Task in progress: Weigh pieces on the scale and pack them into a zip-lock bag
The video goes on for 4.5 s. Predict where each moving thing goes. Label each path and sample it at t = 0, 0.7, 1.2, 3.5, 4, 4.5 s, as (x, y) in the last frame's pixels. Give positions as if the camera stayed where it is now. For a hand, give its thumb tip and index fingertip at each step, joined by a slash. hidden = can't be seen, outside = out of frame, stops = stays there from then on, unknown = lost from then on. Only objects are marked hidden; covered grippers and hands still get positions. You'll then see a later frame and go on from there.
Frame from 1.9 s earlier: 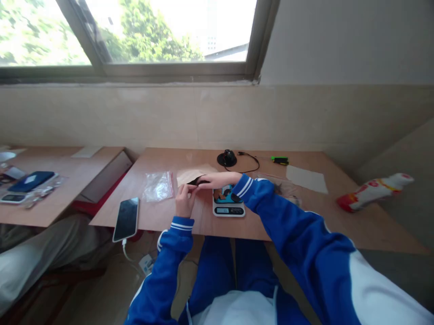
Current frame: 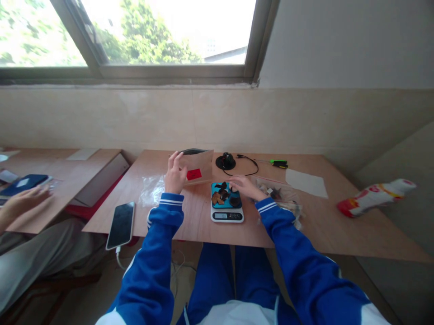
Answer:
brown paper pouch with red label: (196, 168) (193, 167) (193, 167) (196, 184) stops
left hand: (186, 166)/(184, 153) (216, 205)/(219, 198) (207, 206)/(210, 198) (205, 203)/(210, 202) (203, 202)/(210, 201) (201, 200)/(206, 199)
right hand: (230, 183)/(225, 181) (229, 195)/(223, 191) (249, 206)/(244, 198) (198, 194)/(194, 190) unknown

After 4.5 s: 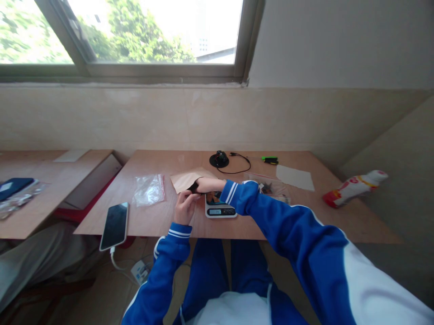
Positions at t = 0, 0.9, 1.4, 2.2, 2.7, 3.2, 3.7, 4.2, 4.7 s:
brown paper pouch with red label: (189, 181) (194, 170) (191, 165) stops
dark dried slice: hidden (215, 162) (211, 183) hidden hidden hidden hidden hidden hidden
left hand: (195, 197)/(200, 196) (189, 165)/(185, 164) (182, 159)/(179, 154) (179, 165)/(177, 155) (177, 199)/(181, 195) (178, 220)/(184, 217) (181, 221)/(187, 219) (222, 203)/(222, 194) (223, 208)/(223, 198)

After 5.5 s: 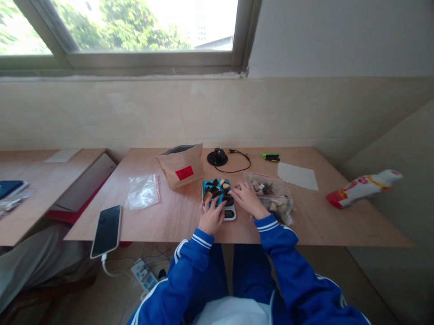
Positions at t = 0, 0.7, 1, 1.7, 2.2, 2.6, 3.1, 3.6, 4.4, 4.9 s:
clear zip-lock bag: hidden hidden (146, 190) (194, 202) (186, 214) (195, 217) (169, 225) (169, 225) (170, 227) (161, 229)
small dark dried piece: hidden hidden hidden hidden hidden hidden (218, 198) (229, 205) (231, 204) (188, 147)
left hand: (222, 211)/(227, 202) (164, 190)/(152, 187) (155, 190)/(155, 192) (214, 217)/(214, 224) (204, 223)/(204, 233) (173, 227)/(173, 248) (161, 225)/(164, 245) (161, 224)/(165, 243) (162, 224)/(165, 244) (152, 227)/(157, 246)
right hand: (231, 192)/(230, 193) (262, 216)/(254, 216) (267, 217)/(258, 218) (218, 218)/(202, 204) (206, 228)/(195, 217) (219, 214)/(208, 216) (211, 206)/(214, 201) (233, 206)/(231, 207) (234, 202)/(231, 203) (191, 146)/(189, 147)

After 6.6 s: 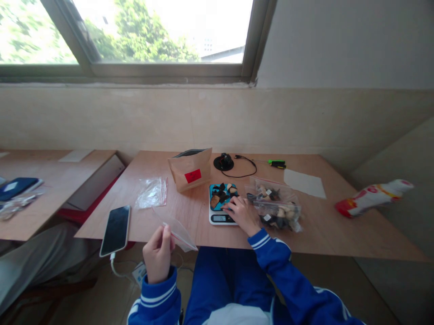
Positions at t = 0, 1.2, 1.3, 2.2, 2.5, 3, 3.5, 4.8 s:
clear zip-lock bag: (176, 230) (179, 230) (179, 230) (179, 230) (182, 229) (184, 228) (184, 228) (210, 208)
left hand: (169, 227)/(171, 247) (172, 225)/(173, 245) (173, 225)/(174, 245) (173, 226)/(175, 246) (177, 225)/(177, 245) (178, 224)/(178, 243) (178, 224)/(178, 244) (204, 200)/(203, 213)
right hand: (224, 208)/(225, 209) (228, 200)/(226, 199) (227, 200)/(224, 198) (224, 202)/(222, 189) (216, 210)/(213, 190) (218, 198)/(218, 195) (220, 190)/(220, 191) (219, 180)/(217, 186)

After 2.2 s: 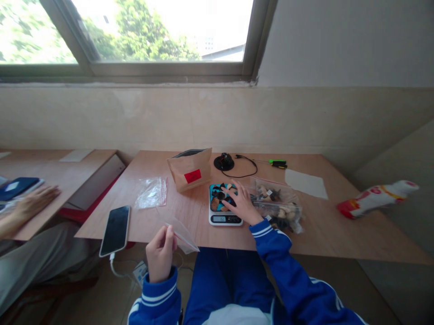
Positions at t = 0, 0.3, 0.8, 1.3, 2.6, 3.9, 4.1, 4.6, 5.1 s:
clear zip-lock bag: (178, 231) (181, 230) (183, 229) (183, 229) (209, 208) (207, 211) (205, 213) (200, 219) (194, 217)
handful of brown and pale dried pieces: (221, 196) (221, 196) (223, 197) (224, 194) (215, 195) (211, 208) (209, 210) (203, 219) (197, 216)
left hand: (172, 227)/(173, 248) (175, 226)/(176, 246) (177, 225)/(177, 244) (177, 226)/(177, 245) (203, 201)/(202, 214) (204, 209)/(211, 213) (198, 207)/(202, 219) (198, 207)/(200, 218) (183, 208)/(186, 223)
right hand: (223, 202)/(222, 189) (216, 211)/(213, 190) (217, 199)/(218, 195) (220, 190)/(220, 192) (219, 181)/(216, 187) (213, 201)/(211, 202) (212, 206)/(210, 207) (206, 217)/(202, 217) (217, 206)/(214, 190)

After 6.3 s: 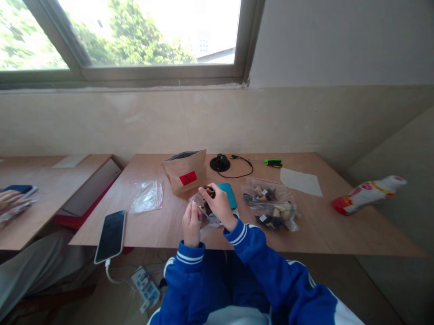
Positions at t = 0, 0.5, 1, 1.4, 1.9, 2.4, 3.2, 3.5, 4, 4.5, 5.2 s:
clear zip-lock bag: (205, 210) (205, 205) (223, 204) (228, 213) (231, 214) (235, 215) (234, 222) (234, 220) (232, 221) (233, 225) (227, 228)
handful of brown and pale dried pieces: (203, 212) (203, 203) (222, 204) (223, 216) (228, 219) (229, 219) (230, 227) (230, 226) (228, 224) (229, 230) (224, 232)
handful of dark dried pieces: (210, 194) (210, 205) (231, 207) (238, 218) (244, 223) (246, 223) (250, 233) (250, 232) (247, 231) (248, 238) (243, 241)
left hand: (194, 202)/(198, 215) (192, 206)/(199, 213) (204, 199)/(208, 194) (198, 200)/(202, 202) (204, 202)/(203, 203) (202, 203)/(202, 204) (202, 208)/(200, 209) (204, 208)/(204, 208) (208, 209)/(206, 210) (214, 214)/(211, 212) (208, 216)/(207, 214)
right hand: (201, 188)/(204, 194) (215, 214)/(216, 204) (249, 196)/(237, 197) (256, 200)/(245, 203) (260, 201)/(256, 202) (271, 200)/(259, 203) (263, 209)/(255, 212) (263, 208)/(257, 213) (257, 209)/(252, 213) (254, 211)/(252, 214) (243, 217)/(241, 218)

